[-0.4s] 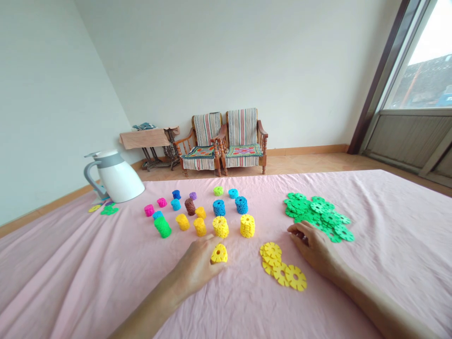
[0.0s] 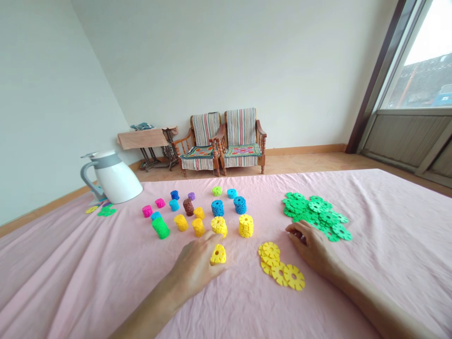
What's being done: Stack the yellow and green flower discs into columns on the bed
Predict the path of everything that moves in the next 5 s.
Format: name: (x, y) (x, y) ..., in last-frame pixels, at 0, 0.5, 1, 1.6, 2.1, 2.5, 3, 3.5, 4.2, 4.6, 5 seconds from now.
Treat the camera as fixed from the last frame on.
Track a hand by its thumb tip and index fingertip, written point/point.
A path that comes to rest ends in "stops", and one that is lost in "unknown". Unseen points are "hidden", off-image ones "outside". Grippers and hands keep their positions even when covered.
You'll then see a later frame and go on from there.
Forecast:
yellow flower disc: (269, 251) (273, 250) (254, 245) (216, 252) (218, 256) (218, 256) (218, 256) hidden hidden hidden hidden
yellow flower disc: hidden hidden (269, 258) (269, 258) (269, 258) (271, 259) (261, 260) (217, 251) (216, 250) (216, 250) hidden
yellow flower disc: hidden hidden hidden (266, 255) (266, 255) (266, 255) (266, 255) (266, 255) (268, 256) (262, 262) (216, 247)
left hand: (224, 264)/(228, 244) (278, 264)/(274, 255) (254, 256)/(256, 240) (214, 259)/(219, 236) (236, 265)/(243, 253) (268, 271)/(276, 258) (260, 273)/(264, 252) (214, 260)/(219, 247) (268, 270)/(270, 260) (260, 273)/(262, 256) (213, 256)/(219, 242)

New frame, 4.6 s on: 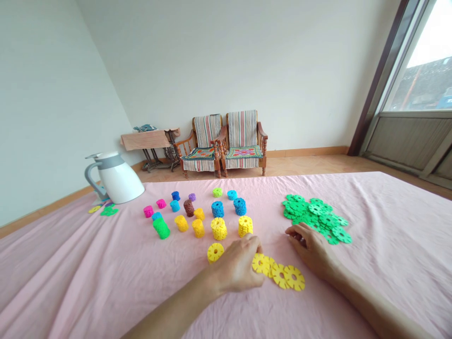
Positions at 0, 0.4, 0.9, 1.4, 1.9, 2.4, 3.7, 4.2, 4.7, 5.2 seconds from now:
yellow flower disc: (261, 264) (215, 248) (218, 251) (218, 251) hidden hidden hidden hidden hidden hidden
yellow flower disc: (270, 267) (270, 267) (270, 267) (268, 266) (234, 248) (216, 250) hidden hidden hidden hidden
yellow flower disc: (281, 276) (281, 276) (281, 276) (281, 276) (281, 276) (281, 276) (219, 247) (215, 249) stops
left hand: (258, 275)/(260, 258) (212, 256)/(218, 243) (230, 262)/(235, 251) (270, 280)/(273, 264) (231, 258)/(237, 246) (214, 257)/(221, 244) (218, 256)/(223, 244) (213, 252)/(220, 244) (239, 300)/(240, 305) (240, 303)/(240, 307)
right hand: (291, 237)/(287, 237) (291, 237)/(287, 237) (291, 237)/(286, 237) (291, 237)/(287, 237) (291, 237)/(287, 238) (291, 237)/(287, 237) (291, 238)/(286, 237) (291, 237)/(287, 238) (303, 288)/(283, 267) (301, 290)/(291, 284)

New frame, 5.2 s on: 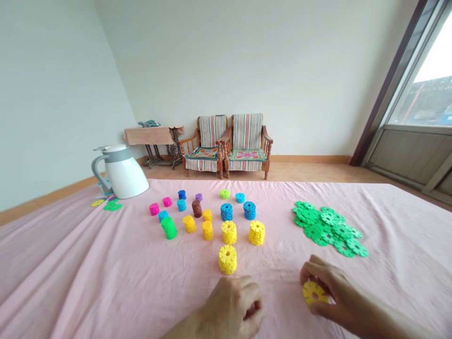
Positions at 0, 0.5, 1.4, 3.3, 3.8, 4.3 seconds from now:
yellow flower disc: (315, 295) (268, 294) (259, 227) (257, 224) stops
pile of green flower discs: (328, 228) (328, 228) (328, 228) (326, 239) (324, 253) (324, 258)
left hand: (255, 313)/(257, 318) (268, 294)/(264, 305) (259, 314)/(265, 320) unknown
right hand: (320, 304)/(310, 297) (265, 288)/(261, 282) (258, 230)/(258, 223) (301, 235)/(297, 224) (334, 225)/(326, 214) (317, 247)/(303, 232)

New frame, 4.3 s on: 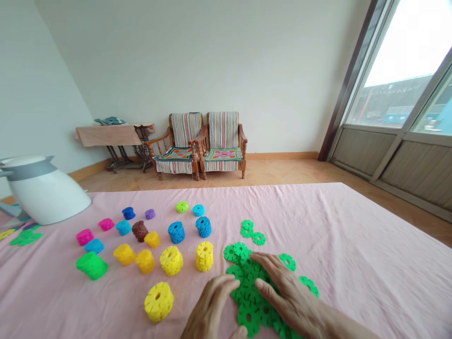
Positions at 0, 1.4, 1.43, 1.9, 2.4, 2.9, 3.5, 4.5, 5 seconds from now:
pile of green flower discs: (265, 292) (269, 307) (269, 305) (266, 303) stops
green flower disc: (247, 225) hidden hidden (244, 231) (240, 231) stops
green flower disc: hidden hidden hidden hidden hidden (265, 269) (262, 248) (257, 240) (259, 237)
left hand: (241, 321)/(242, 282) (227, 310)/(236, 286) (226, 309)/(235, 286) unknown
right hand: (259, 278)/(251, 256) (260, 287)/(248, 266) (260, 287)/(248, 267) (249, 239)/(242, 222) (258, 260)/(250, 252) (260, 266)/(256, 270) (270, 254)/(260, 247) (257, 243)/(252, 234) (258, 241)/(258, 236)

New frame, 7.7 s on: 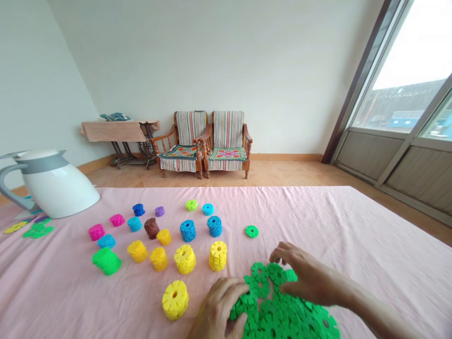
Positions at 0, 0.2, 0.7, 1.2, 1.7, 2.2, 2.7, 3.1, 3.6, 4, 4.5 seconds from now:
green flower disc: (278, 275) (280, 276) (266, 242) (251, 230) (252, 231) (252, 231) (252, 231) hidden hidden hidden hidden
green flower disc: hidden hidden hidden hidden (293, 279) (294, 280) (268, 239) (252, 227) (252, 231) stops
left hand: (239, 315)/(253, 292) (239, 314)/(253, 291) (240, 313)/(252, 291) (238, 317)/(253, 293) (239, 316)/(253, 293) (237, 316)/(254, 293) (239, 314)/(252, 289) (238, 316)/(252, 292) (232, 316)/(244, 279) (218, 300)/(233, 286) (222, 299)/(234, 289)
right hand: (290, 287)/(275, 270) (292, 290)/(278, 273) (271, 250)/(269, 242) (254, 233)/(255, 225) (304, 290)/(282, 273) (312, 297)/(291, 279) (270, 246)/(269, 239) (253, 233)/(254, 226) (264, 287)/(254, 276) (255, 306)/(242, 286) (258, 312)/(244, 288)

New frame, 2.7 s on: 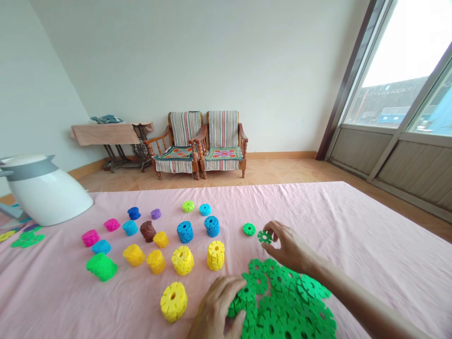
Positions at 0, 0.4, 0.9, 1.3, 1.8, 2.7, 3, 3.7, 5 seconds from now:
green flower disc: (265, 236) (249, 225) (249, 229) (249, 229) (249, 229) hidden hidden hidden hidden
green flower disc: hidden hidden hidden (245, 288) (243, 294) (250, 231) (249, 230) (251, 233) hidden
green flower disc: hidden hidden (297, 260) (297, 260) (297, 260) hidden hidden (300, 263) (249, 227)
left hand: (237, 312)/(250, 286) (237, 314)/(250, 289) (231, 314)/(242, 277) (217, 299)/(231, 284) (221, 298)/(232, 287) (221, 301)/(232, 309) (221, 299)/(231, 308) (223, 301)/(233, 308) (222, 304)/(233, 312)
right hand: (267, 243)/(266, 236) (250, 231)/(252, 225) (262, 283)/(252, 273) (254, 302)/(241, 284) (256, 308)/(242, 286) (248, 231)/(251, 224) (250, 237)/(248, 219) (309, 271)/(296, 259) (287, 256)/(279, 251)

